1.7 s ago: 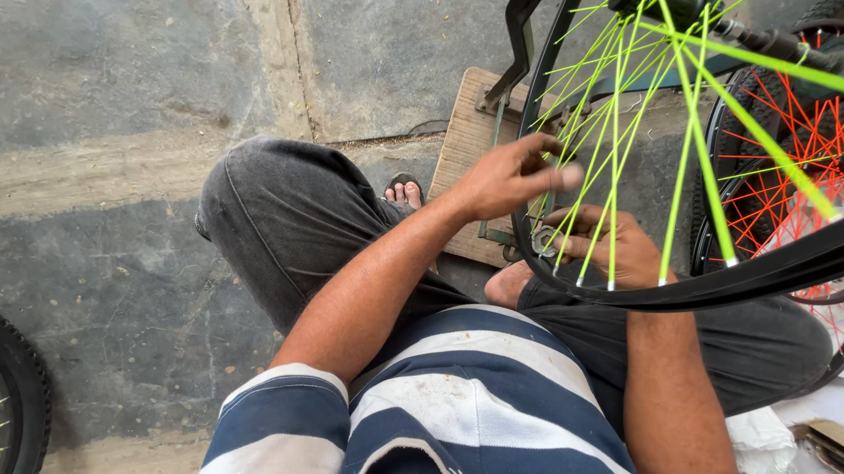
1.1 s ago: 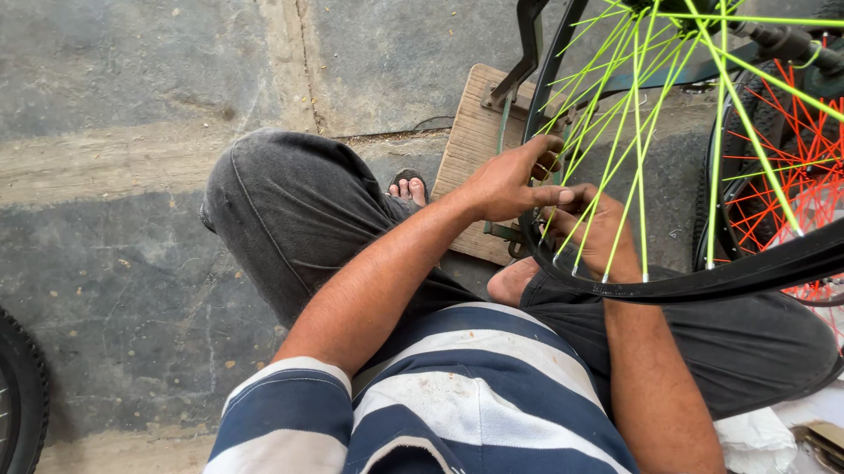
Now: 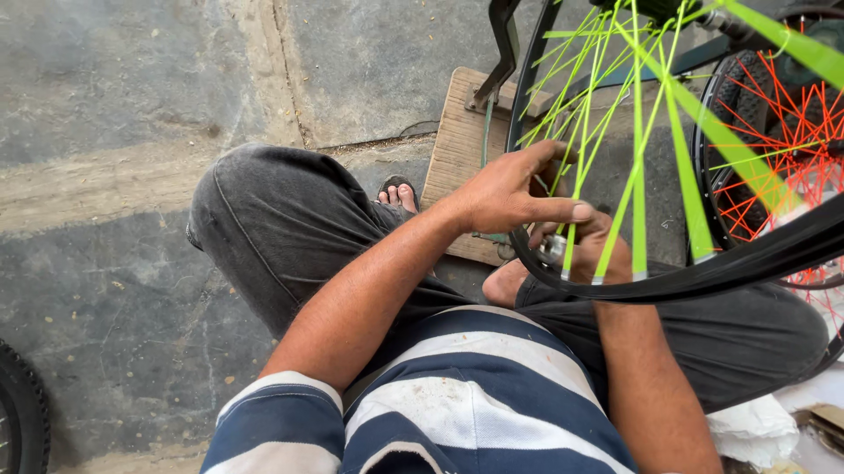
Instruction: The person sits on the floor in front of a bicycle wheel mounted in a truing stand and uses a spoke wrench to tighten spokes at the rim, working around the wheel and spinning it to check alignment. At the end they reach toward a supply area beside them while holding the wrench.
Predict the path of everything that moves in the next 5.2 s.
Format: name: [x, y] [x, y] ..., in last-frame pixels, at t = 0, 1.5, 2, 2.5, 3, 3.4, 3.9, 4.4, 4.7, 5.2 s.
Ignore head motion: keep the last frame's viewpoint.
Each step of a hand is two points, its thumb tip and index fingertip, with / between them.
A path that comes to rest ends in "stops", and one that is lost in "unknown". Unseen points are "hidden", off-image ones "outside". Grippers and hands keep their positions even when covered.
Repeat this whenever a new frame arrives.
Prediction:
small round metal spoke wrench: [554, 248] [534, 219] [530, 222] [529, 212] [530, 212] [530, 213] [537, 216] [541, 217] [542, 208] hidden
left hand: [578, 214]/[562, 151] [567, 188]/[546, 128] [564, 197]/[544, 129] [543, 177]/[543, 158] [538, 184]/[535, 172] [536, 188]/[534, 176] [543, 218]/[535, 195] [551, 203]/[529, 186] [557, 184]/[535, 139] [541, 185]/[527, 144]
right hand: [538, 243]/[539, 220] [521, 220]/[536, 193] [523, 233]/[527, 205] [538, 220]/[535, 198] [531, 215]/[534, 200] [532, 218]/[534, 200] [542, 225]/[549, 206] [543, 233]/[546, 210] [547, 209]/[551, 190] [524, 211]/[522, 186]

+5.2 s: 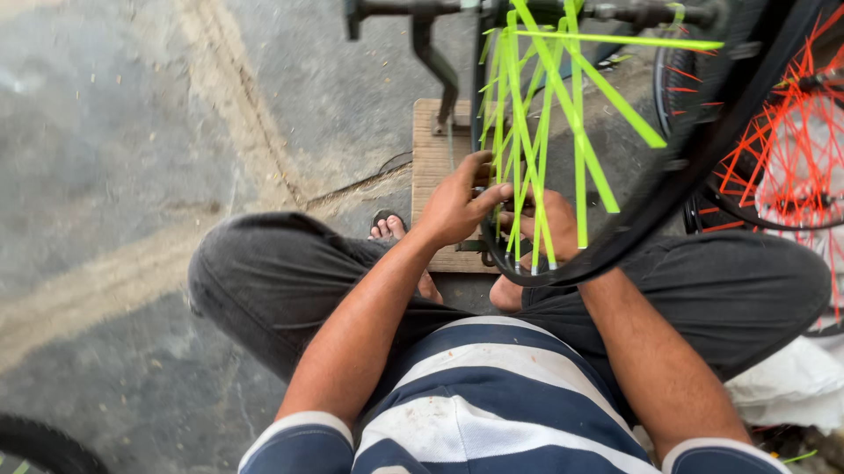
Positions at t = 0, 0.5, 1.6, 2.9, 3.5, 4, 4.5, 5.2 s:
black bicycle rim with neon green spokes: [607, 118] [573, 134] [598, 133] [605, 117] stops
small round metal spoke wrench: hidden hidden hidden [514, 213] [506, 211] [510, 224] [515, 239] [511, 205]
left hand: [507, 189]/[488, 154] [498, 188]/[484, 154] [498, 276]/[501, 253] [517, 179]/[492, 143] [516, 178]/[492, 144] [517, 180]/[489, 137] [526, 189]/[493, 134] [505, 178]/[501, 156]
right hand: [498, 217]/[493, 194] [482, 212]/[483, 192] [540, 171]/[559, 152] [511, 215]/[504, 192] [504, 218]/[495, 207] [486, 210]/[510, 193] [510, 244]/[500, 223] [513, 211]/[509, 190]

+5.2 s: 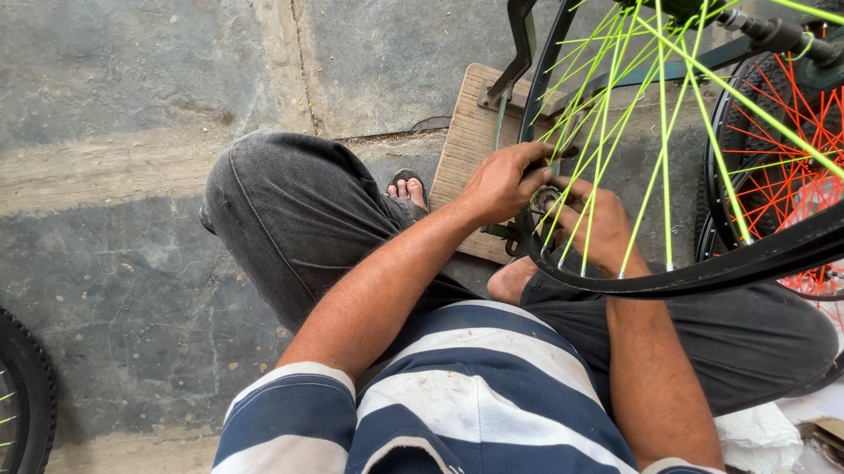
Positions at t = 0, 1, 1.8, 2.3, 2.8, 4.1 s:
small round metal spoke wrench: [546, 200] [544, 204] [544, 215] [540, 216] [548, 234] hidden
left hand: [553, 171]/[553, 147] [547, 215]/[536, 184] [563, 191]/[549, 139] [564, 192]/[549, 140] [580, 201]/[563, 168] [520, 261]/[530, 237]
right hand: [547, 206]/[548, 184] [549, 218]/[550, 195] [546, 202]/[545, 189] [540, 209]/[537, 200] [552, 235]/[549, 211] [581, 180]/[583, 170]

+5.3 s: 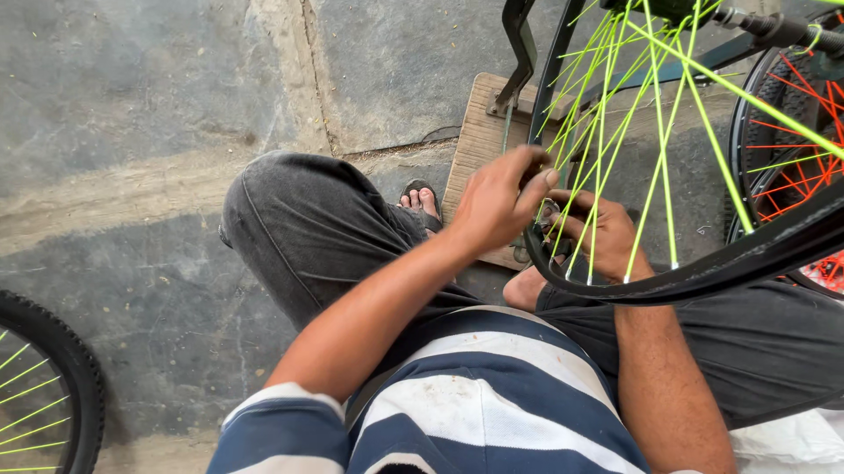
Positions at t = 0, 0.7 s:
black bicycle rim with neon green spokes: [679, 138] [490, 63]
small round metal spoke wrench: [547, 212] [611, 284]
left hand: [548, 188]/[543, 171] [507, 206]/[512, 202]
right hand: [556, 218]/[549, 198] [594, 285]/[606, 271]

